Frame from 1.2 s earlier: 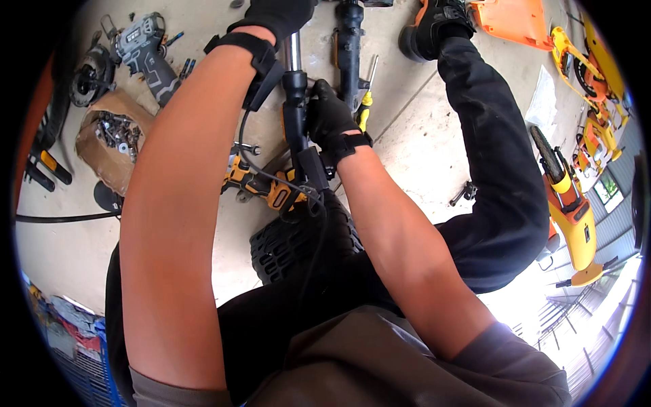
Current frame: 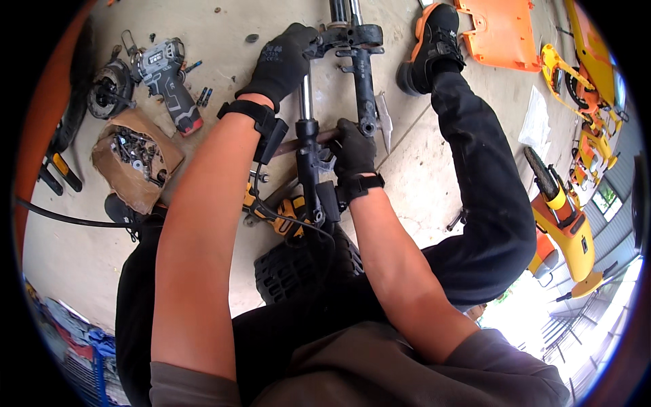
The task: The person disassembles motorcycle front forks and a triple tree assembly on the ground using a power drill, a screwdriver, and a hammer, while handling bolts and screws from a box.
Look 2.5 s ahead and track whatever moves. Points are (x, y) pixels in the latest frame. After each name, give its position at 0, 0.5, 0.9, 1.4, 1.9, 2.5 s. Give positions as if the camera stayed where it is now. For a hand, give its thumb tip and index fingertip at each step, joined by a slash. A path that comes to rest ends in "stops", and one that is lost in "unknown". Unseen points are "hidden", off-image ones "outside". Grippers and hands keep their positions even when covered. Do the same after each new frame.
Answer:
hammer with brown handle: (325, 136) (342, 138) (366, 143) (424, 102) (370, 113) (364, 104)
left hand: (308, 48)/(313, 37) (306, 47)/(311, 38) (305, 55)/(311, 47) (311, 58)/(323, 49) (314, 56)/(330, 45) (316, 58)/(329, 47)
right hand: (342, 122)/(340, 124) (355, 122)/(363, 123) (381, 126)/(386, 128) (402, 85)/(404, 86) (369, 78)/(365, 83) (364, 74)/(361, 79)

